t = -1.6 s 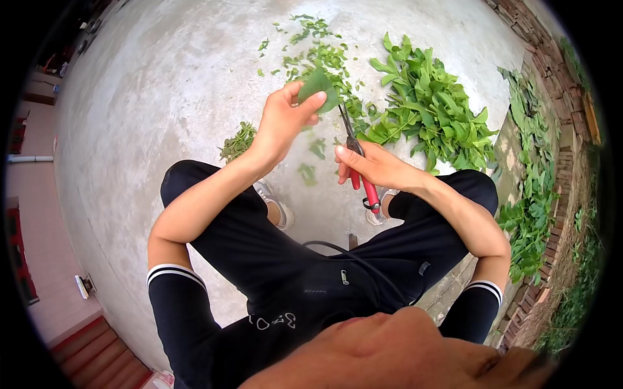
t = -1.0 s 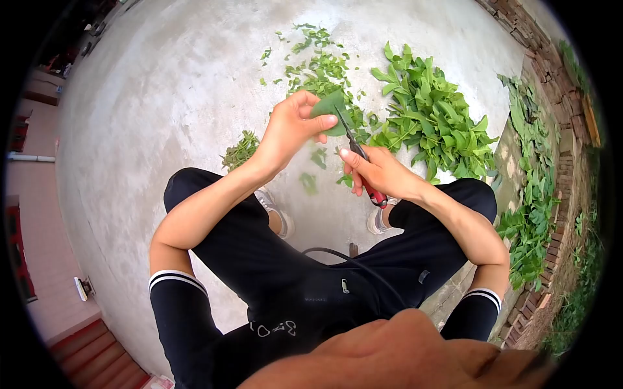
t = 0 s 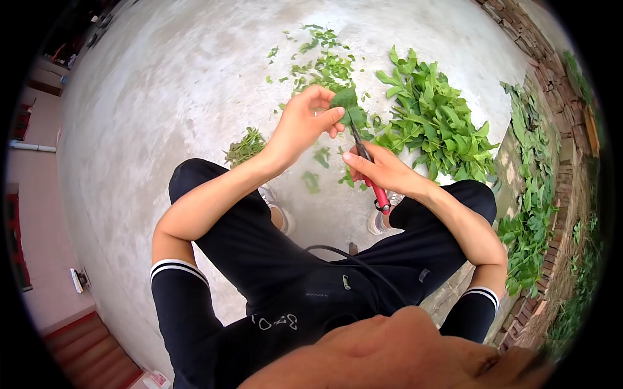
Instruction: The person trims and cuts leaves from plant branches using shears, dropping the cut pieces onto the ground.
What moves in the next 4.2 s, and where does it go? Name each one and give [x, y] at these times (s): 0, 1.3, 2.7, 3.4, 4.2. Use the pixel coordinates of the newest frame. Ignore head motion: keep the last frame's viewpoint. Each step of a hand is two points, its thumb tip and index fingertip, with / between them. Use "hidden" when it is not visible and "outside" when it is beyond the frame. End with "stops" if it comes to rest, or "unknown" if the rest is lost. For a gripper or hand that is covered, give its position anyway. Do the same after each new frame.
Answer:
red-handled pruning shears: [365, 159] [365, 165] [462, 129] [481, 132] [480, 131]
cut green leaf pieces: [329, 72] [329, 72] [349, 97] [389, 89] [351, 84]
left hand: [343, 111]/[339, 101] [343, 114]/[338, 104] [326, 103]/[328, 93] [388, 162]/[389, 148] [349, 100]/[352, 82]
right hand: [346, 152]/[356, 167] [344, 149]/[354, 168] [465, 104]/[444, 117] [486, 117]/[464, 127] [487, 121]/[464, 127]

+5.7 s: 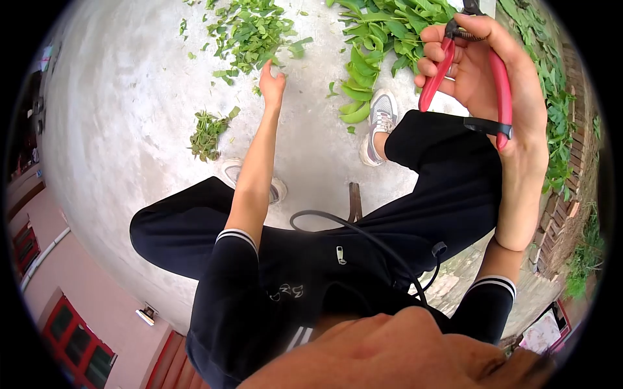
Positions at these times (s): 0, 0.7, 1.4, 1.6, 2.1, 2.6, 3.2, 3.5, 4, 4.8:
red-handled pruning shears: [467, 53] [522, 72] [473, 67] [456, 64] [427, 55] [350, 76] [298, 82] [325, 90] [271, 118] [249, 103]
long branch with broad green leaves: [364, 68] [365, 61] [292, 139] [292, 139] [269, 83] [179, 111] [162, 115] [153, 110] [89, 153] [81, 144]
small sprig of light green leaves: hidden hidden hidden hidden hidden hidden [263, 143] [267, 205] stops
left hand: [279, 72]/[270, 59] [361, 79]/[352, 72] [262, 99]/[267, 94] [267, 109]/[273, 107] [225, 92]/[223, 94] [192, 127]/[199, 104] [207, 129]/[216, 106] [167, 125]/[176, 103] [158, 119]/[159, 97] [218, 137]/[212, 134]
right hand: [467, 14]/[422, 37] [526, 38]/[510, 46] [476, 14]/[456, 32] [447, 11]/[439, 34] [405, 12]/[389, 35] [314, 70]/[318, 76] [262, 101]/[270, 67] [286, 89]/[303, 77] [235, 141]/[248, 119] [212, 136]/[231, 100]

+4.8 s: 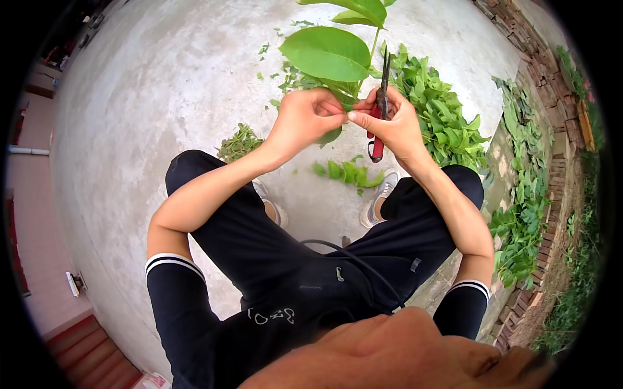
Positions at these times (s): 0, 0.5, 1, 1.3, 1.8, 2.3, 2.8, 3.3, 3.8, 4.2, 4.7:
red-handled pruning shears: [381, 109] [394, 102] [403, 105] [411, 101] [446, 94] [397, 106] [393, 111] [388, 115] [382, 123] [384, 120] [411, 126]
long branch with broad green leaves: [346, 53] [348, 55] [368, 65] [385, 60] [419, 46] [329, 62] [319, 68] [322, 66] [317, 88] [337, 92] [362, 79]
left hand: [345, 118]/[337, 116] [356, 136]/[349, 109] [363, 139]/[358, 110] [355, 127]/[352, 119] [345, 119]/[346, 109] [340, 97]/[354, 85] [354, 108]/[351, 106] [345, 120]/[344, 112] [345, 121]/[337, 131] [342, 116]/[328, 121] [293, 57]/[287, 74]
right hand: [352, 113]/[368, 104] [364, 104]/[381, 96] [372, 104]/[388, 99] [378, 97]/[398, 93] [416, 84]/[436, 87] [362, 113]/[385, 105] [360, 113]/[382, 109] [357, 119]/[379, 112] [354, 129]/[372, 122] [352, 128]/[373, 120] [380, 128]/[402, 125]

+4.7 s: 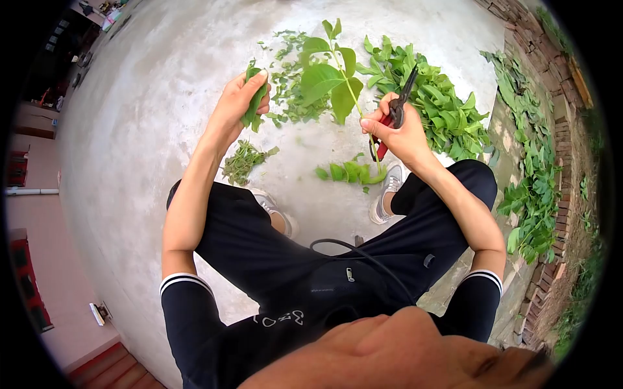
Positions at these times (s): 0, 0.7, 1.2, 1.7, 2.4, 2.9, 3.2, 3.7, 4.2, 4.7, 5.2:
red-handled pruning shears: [393, 115] [390, 132] [390, 118] [361, 130] [431, 78] [370, 116] [375, 119] [369, 144] [395, 136] [385, 138] [381, 122]
long branch with broad green leaves: [336, 78] [296, 97] [278, 96] [290, 129] [395, 86] [309, 98] [313, 113] [306, 151] [349, 124] [346, 154] [347, 133]
left hand: [265, 70]/[263, 87] [325, 121]/[327, 118] [326, 124]/[314, 134] [350, 163]/[350, 137] [345, 154]/[344, 147] [331, 126]/[324, 89] [335, 136]/[332, 125] [324, 168]/[309, 178] [280, 116]/[274, 131] [318, 154]/[322, 145] [289, 108]/[302, 92]
right hand: [362, 122]/[384, 115] [361, 145]/[380, 136] [364, 119]/[378, 116] [336, 144]/[351, 129] [406, 66]/[422, 72] [343, 129]/[360, 118] [345, 134]/[362, 122] [345, 171]/[360, 153] [374, 151]/[389, 141] [362, 160]/[378, 146] [352, 146]/[373, 132]

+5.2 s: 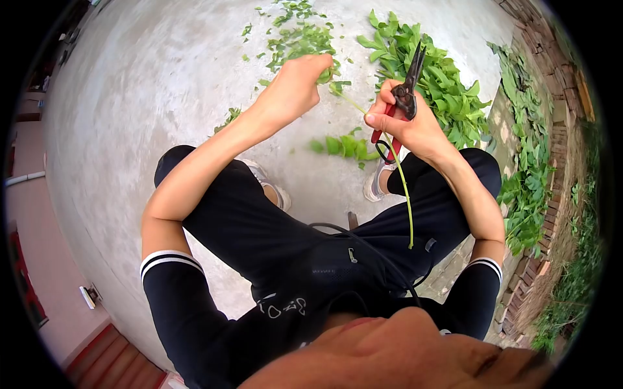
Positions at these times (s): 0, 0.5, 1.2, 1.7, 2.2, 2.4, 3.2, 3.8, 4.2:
red-handled pruning shears: [402, 102] [407, 100] [397, 62] [397, 75] [428, 75] [426, 81] [384, 104] [388, 108] [390, 101]
long branch with broad green leaves: [362, 109] [374, 126] [328, 49] [352, 90] [350, 95] [350, 93] [330, 58] [339, 50] [340, 52]
left hand: [296, 75]/[313, 60] [302, 49]/[327, 53] [322, 48]/outside [361, 105]/[358, 19] [357, 65]/[364, 84] [367, 92]/[370, 83] [336, 58]/[337, 47] [340, 50]/[344, 40] [340, 50]/[341, 36]
right hand: [368, 124]/[392, 112] [368, 100]/[394, 98] [347, 64]/[381, 56] [343, 79]/[379, 71] [371, 76]/[409, 68] [367, 80]/[406, 73] [348, 112]/[372, 80] [363, 98]/[368, 88] [375, 90]/[366, 95]

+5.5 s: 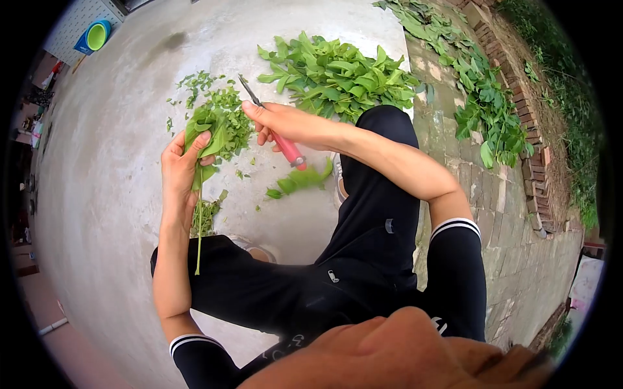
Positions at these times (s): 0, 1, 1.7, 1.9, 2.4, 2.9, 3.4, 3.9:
red-handled pruning shears: [273, 124] [264, 148] [256, 147] [260, 150] [256, 131] [255, 150] stops
long branch with broad green leaves: [204, 136] [197, 137] [205, 142] [212, 148] [172, 130] [197, 136] [207, 143] [214, 149]
left hand: [208, 131]/[209, 125] [195, 129]/[194, 122] [211, 137]/[210, 135] [213, 142]/[214, 141] [172, 124]/[173, 116] [204, 137]/[208, 123] [213, 138]/[215, 142] [230, 146]/[224, 151]
right hand: [245, 103]/[260, 132] [274, 178]/[256, 149] [273, 178]/[265, 155] [269, 177]/[263, 153] [276, 170]/[251, 144] [269, 177]/[251, 150] [274, 178]/[255, 157] [271, 171]/[260, 153]

